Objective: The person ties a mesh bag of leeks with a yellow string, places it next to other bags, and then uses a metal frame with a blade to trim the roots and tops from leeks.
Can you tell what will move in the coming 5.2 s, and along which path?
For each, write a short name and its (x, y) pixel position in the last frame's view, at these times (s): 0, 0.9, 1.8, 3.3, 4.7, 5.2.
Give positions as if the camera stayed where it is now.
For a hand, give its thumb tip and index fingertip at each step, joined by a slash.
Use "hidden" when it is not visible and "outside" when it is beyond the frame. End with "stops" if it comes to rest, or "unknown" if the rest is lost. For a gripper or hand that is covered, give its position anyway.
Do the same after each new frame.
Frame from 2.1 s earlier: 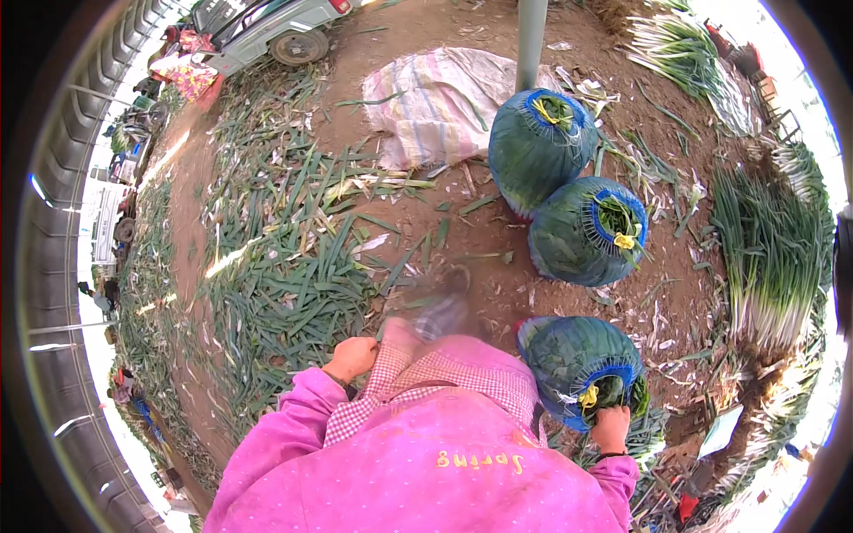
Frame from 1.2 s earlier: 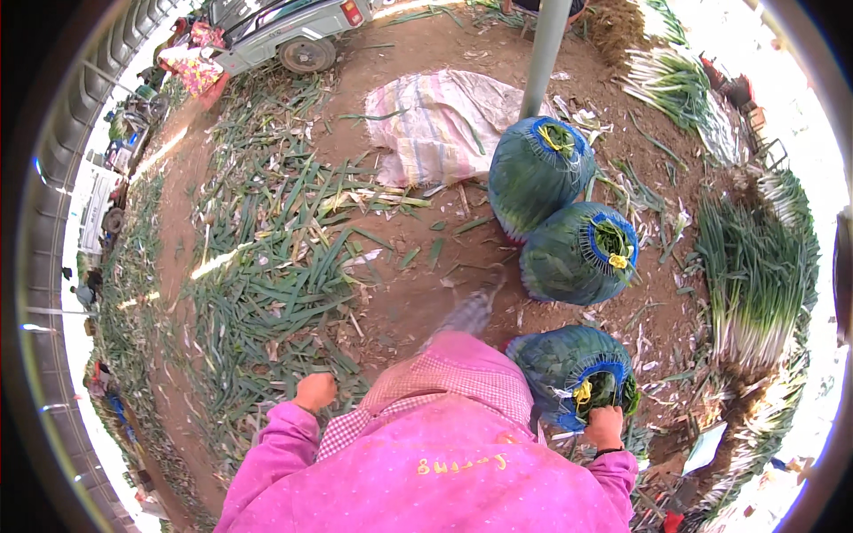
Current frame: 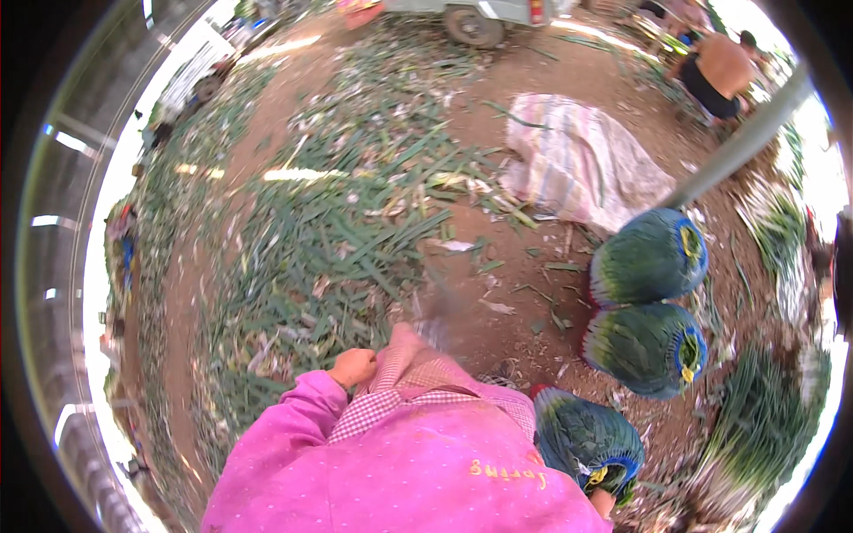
blue mesh bag of leeks: (586, 440) (587, 446) (547, 418) (586, 252) (585, 239) (585, 246)
left hand: (375, 361)/(373, 360) (581, 453)/(590, 453) (507, 430)/(502, 427) (604, 288)/(605, 288) (590, 259)/(592, 254) (529, 283)/(529, 287)
right hand: (586, 495)/(591, 495) (578, 484)/(576, 484) (517, 473)/(515, 475) (630, 292)/(627, 292) (617, 265)/(614, 263) (625, 294)/(625, 267)

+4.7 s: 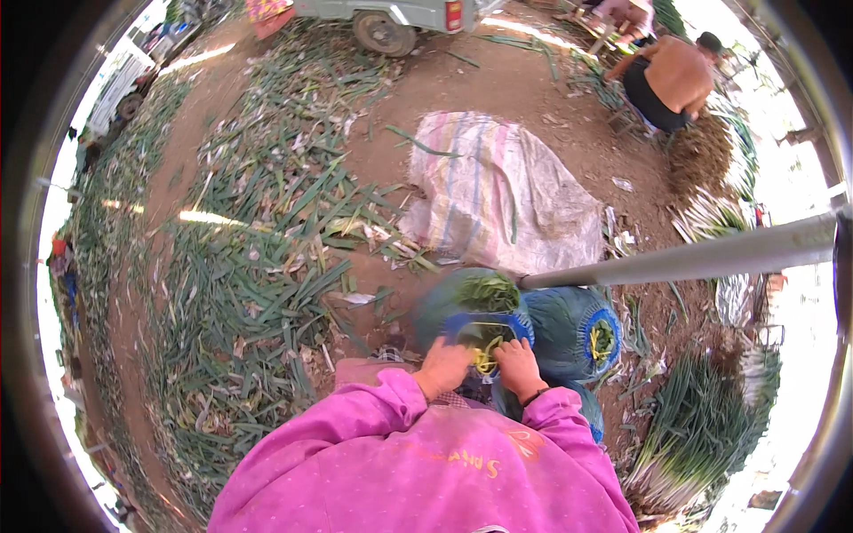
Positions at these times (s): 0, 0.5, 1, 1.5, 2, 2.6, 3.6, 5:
left hand: (466, 364)/(470, 357) (405, 387)/(407, 388) (322, 386)/(319, 389) (316, 376)/(315, 382) (309, 372)/(311, 374) (318, 409)/(318, 404) (383, 343)/(378, 338) (559, 447)/(556, 438)
right hand: (501, 359)/(498, 356) (506, 393)/(509, 364) (495, 385)/(516, 358) (477, 416)/(504, 395) (471, 430)/(495, 413) (467, 520)/(470, 521) (413, 506)/(414, 504) outside

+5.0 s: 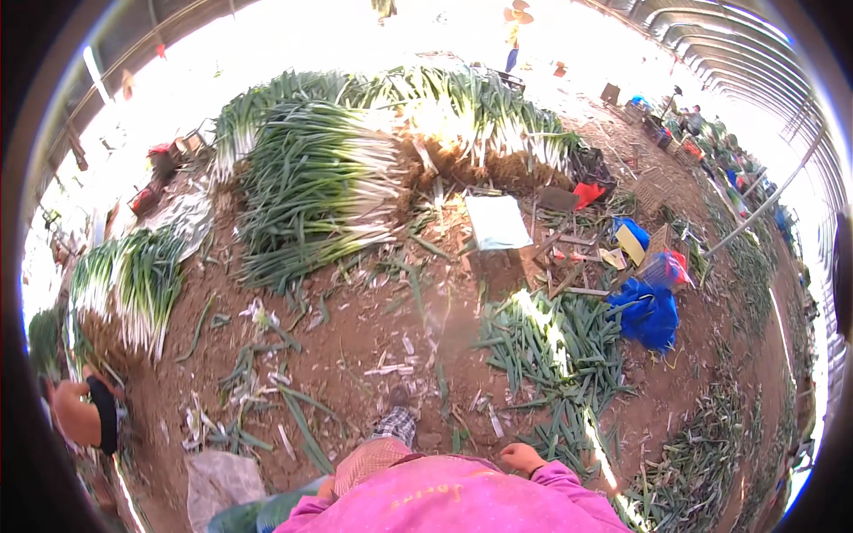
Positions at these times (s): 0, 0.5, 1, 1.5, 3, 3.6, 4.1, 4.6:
metal trimming frame: (570, 260) (570, 260) (570, 260) (570, 260) (570, 260) (570, 260) (555, 256) (540, 277)
left hand: (337, 473)/(335, 475) (325, 323)/(325, 329) (371, 346)/(367, 354) (361, 248)/(360, 255) (437, 213)/(430, 218) (479, 151)/(474, 152) (544, 169)/(540, 169) (546, 194)/(543, 193)
right hand: (501, 455)/(501, 451) (517, 395)/(518, 398) (500, 222)/(501, 221) (478, 197)/(477, 196) (597, 249)/(596, 253) (587, 226)/(589, 230) (587, 206)/(587, 211) (603, 225)/(601, 229)

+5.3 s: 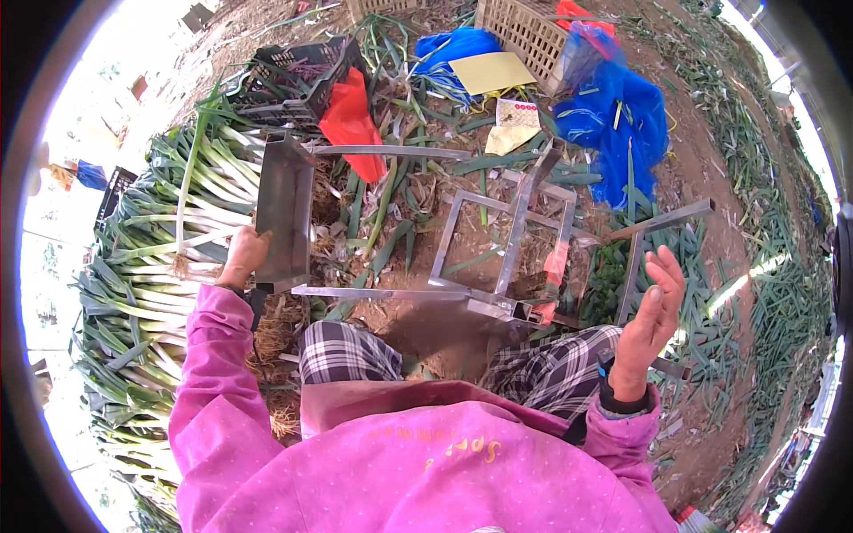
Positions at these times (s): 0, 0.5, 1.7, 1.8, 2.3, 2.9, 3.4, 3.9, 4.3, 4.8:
metal trimming frame: (446, 233) (450, 238) (465, 236) (461, 241) (457, 242) (434, 237) (447, 230) (450, 223) (436, 218) (436, 218)
left hand: (271, 227)/(262, 232) (277, 228)/(269, 232) (340, 207)/(332, 209) (342, 215)/(334, 217) (324, 234)/(319, 233) (312, 250)/(308, 247) (328, 235)/(323, 233) (324, 231)/(326, 230) (277, 262)/(277, 254) (343, 415)/(347, 412)
right hand: (657, 285)/(650, 263) (703, 286)/(698, 267) (586, 253)/(595, 248) (570, 249)/(579, 250) (550, 243)/(554, 236) (548, 230)/(565, 206) (635, 277)/(654, 250) (664, 298)/(687, 266) (621, 267)/(651, 225) (396, 297)/(362, 249)

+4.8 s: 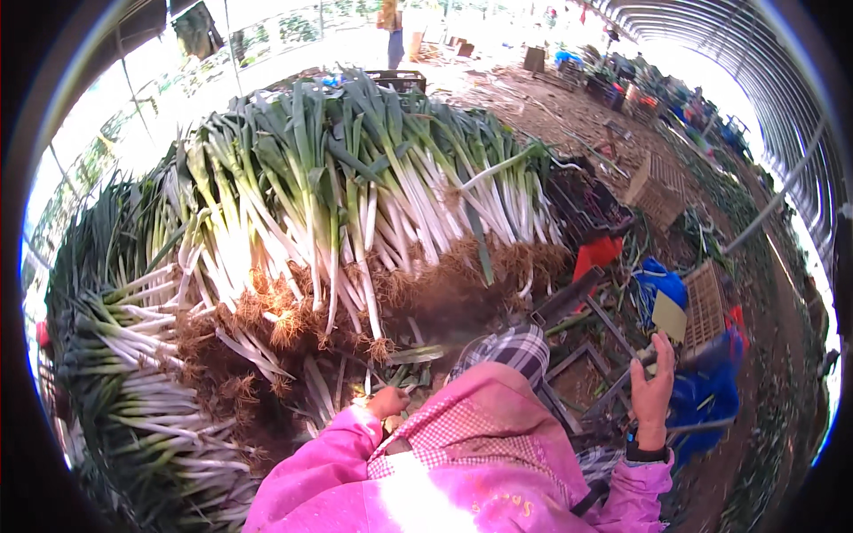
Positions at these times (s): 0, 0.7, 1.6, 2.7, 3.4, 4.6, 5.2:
small bunch of leeks: hidden (401, 175) (461, 166) (480, 172) (504, 180) (493, 197) (505, 182)
single thin leek: (496, 169) (496, 169) (496, 169) (496, 169) (496, 169) (518, 215) (530, 221)
left hand: (409, 397)/(407, 399) (441, 229)/(425, 230) (434, 204)/(404, 204) (419, 235)/(419, 231) (491, 210)/(489, 204) (490, 244)/(494, 249) (483, 226)/(482, 218)
right hand: (639, 361)/(656, 332) (629, 368)/(640, 349) (480, 258)/(475, 266) (512, 245)/(489, 235) (522, 242)/(502, 229) (499, 269)/(489, 265) (532, 255)/(528, 255)

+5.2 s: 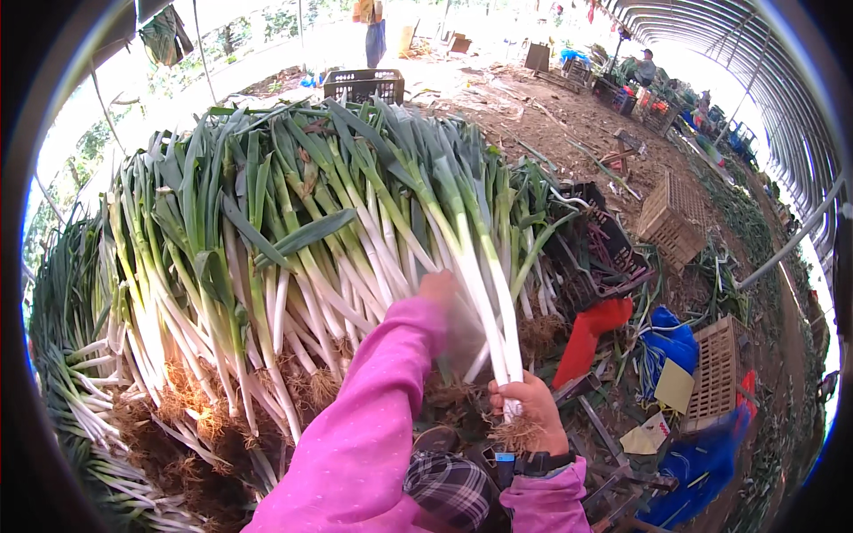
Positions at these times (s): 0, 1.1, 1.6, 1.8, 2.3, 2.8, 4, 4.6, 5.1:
small bunch of leeks: (473, 260) (707, 289) (637, 451) (622, 472) (599, 499) (601, 486) (608, 485) stops
left hand: (452, 295)/(453, 283) (703, 420)/(746, 345) unknown

